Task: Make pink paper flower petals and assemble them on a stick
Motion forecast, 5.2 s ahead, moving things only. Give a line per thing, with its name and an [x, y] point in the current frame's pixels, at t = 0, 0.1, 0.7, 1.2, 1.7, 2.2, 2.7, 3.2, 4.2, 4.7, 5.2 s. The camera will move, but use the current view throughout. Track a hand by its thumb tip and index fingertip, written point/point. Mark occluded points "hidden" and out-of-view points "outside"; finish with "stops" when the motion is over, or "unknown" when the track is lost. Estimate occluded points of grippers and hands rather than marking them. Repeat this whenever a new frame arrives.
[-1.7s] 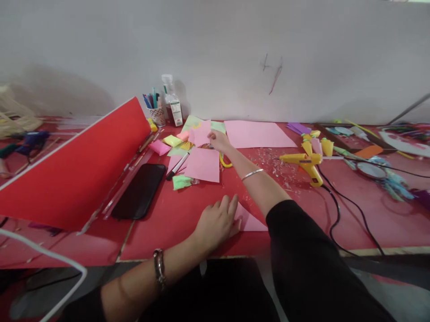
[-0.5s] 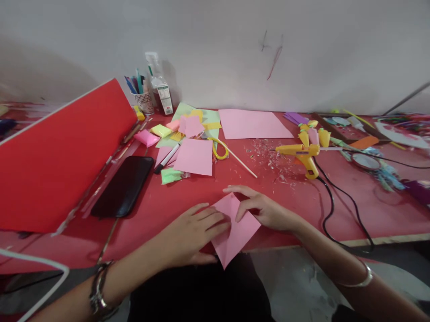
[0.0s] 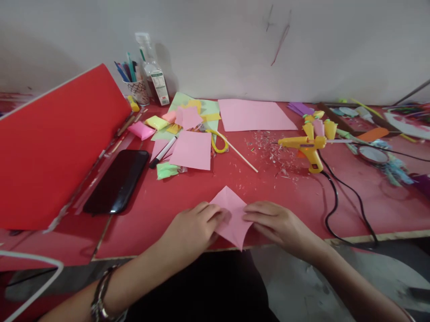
folded pink paper square: [232, 216] [230, 209] [229, 204] [228, 204] [228, 204] [227, 204] [226, 205] [223, 203] [227, 205] [228, 204] [223, 179]
left hand: [215, 226]/[226, 216] [214, 221]/[223, 215] [211, 208]/[208, 212] [208, 206]/[206, 209] [208, 204]/[207, 208] [207, 207]/[209, 204] [202, 216]/[219, 202] [201, 218]/[219, 200] [201, 217]/[218, 200] [207, 226]/[215, 198] [222, 189]/[213, 155]
right hand: [252, 222]/[241, 223] [251, 218]/[241, 221] [244, 205]/[251, 220] [244, 200]/[249, 216] [245, 200]/[249, 216] [246, 199]/[251, 216] [245, 200]/[249, 215] [226, 223]/[217, 209] [267, 230]/[253, 216] [252, 217]/[243, 199] [246, 175]/[239, 163]

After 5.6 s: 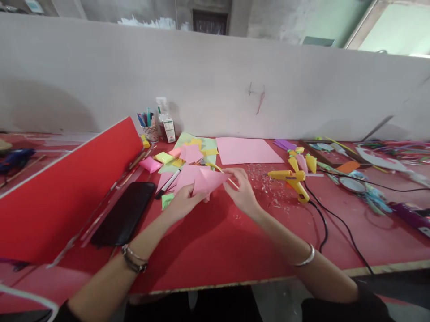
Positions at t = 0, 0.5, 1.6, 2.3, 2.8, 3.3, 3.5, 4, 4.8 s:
folded pink paper square: [208, 182] [212, 183] [206, 184] [211, 188] [212, 185] [210, 191] stops
left hand: [208, 190]/[206, 199] [209, 201]/[209, 179] [200, 187]/[197, 193] [208, 195]/[207, 202] [204, 190]/[203, 194] [207, 195]/[206, 199] [211, 197]/[210, 201] [212, 201]/[211, 200] [209, 198]/[205, 187]
right hand: [227, 182]/[222, 173] [223, 194]/[215, 192] [218, 189]/[225, 194] [214, 194]/[216, 197] [217, 191]/[218, 196] [216, 193]/[218, 194] stops

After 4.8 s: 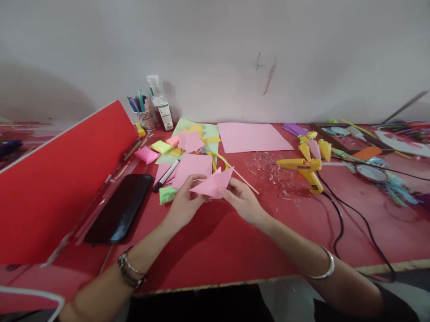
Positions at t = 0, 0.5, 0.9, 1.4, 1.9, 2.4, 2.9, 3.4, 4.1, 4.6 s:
left hand: [211, 192]/[206, 179] [211, 187]/[214, 194] [215, 193]/[208, 201] [214, 193]/[212, 200] [213, 192]/[204, 201] [215, 197]/[209, 204] [216, 193]/[208, 206] [217, 200]/[213, 202] [210, 190]/[211, 192] [211, 193]/[211, 201]
right hand: [220, 190]/[219, 189] [221, 189]/[224, 188] [222, 186]/[224, 188] [219, 187]/[221, 178] [220, 188]/[224, 184] [218, 190]/[217, 184] [215, 189]/[217, 193] [218, 189]/[223, 192] [218, 188]/[218, 186] [214, 193]/[214, 192]

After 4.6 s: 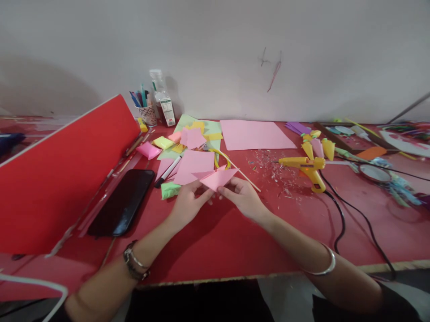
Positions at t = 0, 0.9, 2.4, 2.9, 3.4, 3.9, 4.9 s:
folded pink paper square: [216, 179] [214, 179] [210, 187] [213, 186] [217, 184] [218, 189] [223, 190]
left hand: [213, 189]/[213, 197] [214, 190]/[215, 198] [216, 190]/[212, 203] [221, 194]/[218, 209] [220, 194]/[213, 216] [221, 197]/[211, 214] [225, 203]/[216, 219]
right hand: [217, 190]/[216, 188] [216, 190]/[216, 191] [218, 187]/[214, 191] [221, 183]/[222, 191] [218, 187]/[220, 197] [218, 190]/[222, 201] [223, 185]/[226, 194]

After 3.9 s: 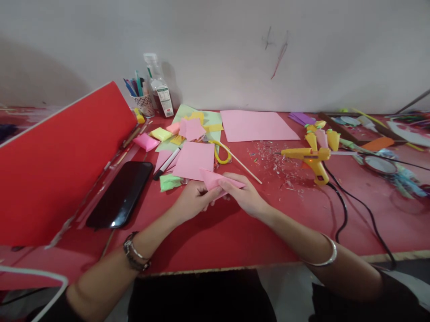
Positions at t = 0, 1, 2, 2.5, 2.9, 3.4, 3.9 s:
folded pink paper square: [218, 181] [224, 182] [215, 185] [216, 185] [215, 181] [216, 168] [209, 178]
left hand: [221, 189]/[211, 206] [225, 195]/[216, 211] [214, 178]/[209, 200] [213, 175]/[206, 203] [209, 173]/[205, 202] [203, 170]/[206, 190] [205, 171]/[204, 179]
right hand: [218, 181]/[223, 192] [224, 176]/[227, 185] [220, 176]/[221, 197] [228, 168]/[227, 196] [211, 190]/[215, 208] [223, 174]/[225, 187] [221, 179]/[229, 191]

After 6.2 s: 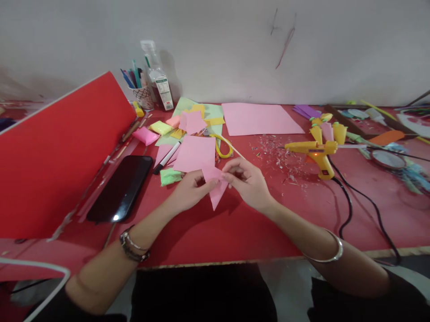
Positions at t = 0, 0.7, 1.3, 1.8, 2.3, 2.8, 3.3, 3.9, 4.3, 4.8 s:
folded pink paper square: [215, 185] [209, 182] [212, 176] [212, 177] [212, 178] [211, 173] [209, 170] [209, 174] [206, 175] [209, 182]
left hand: [218, 180]/[219, 183] [212, 177]/[212, 178] [210, 175]/[214, 189] [211, 179]/[222, 193] [223, 183]/[217, 199] [220, 180]/[218, 196] [220, 178]/[216, 199] [221, 177]/[207, 195] [216, 175]/[209, 192] [210, 168]/[204, 194]
right hand: [222, 174]/[225, 174] [228, 176]/[222, 180] [220, 179]/[222, 182] [221, 175]/[225, 177] [222, 175]/[222, 175] [221, 175]/[219, 172] [220, 174]/[224, 190] [219, 178]/[223, 193] [218, 180]/[226, 195] [217, 183]/[221, 198]

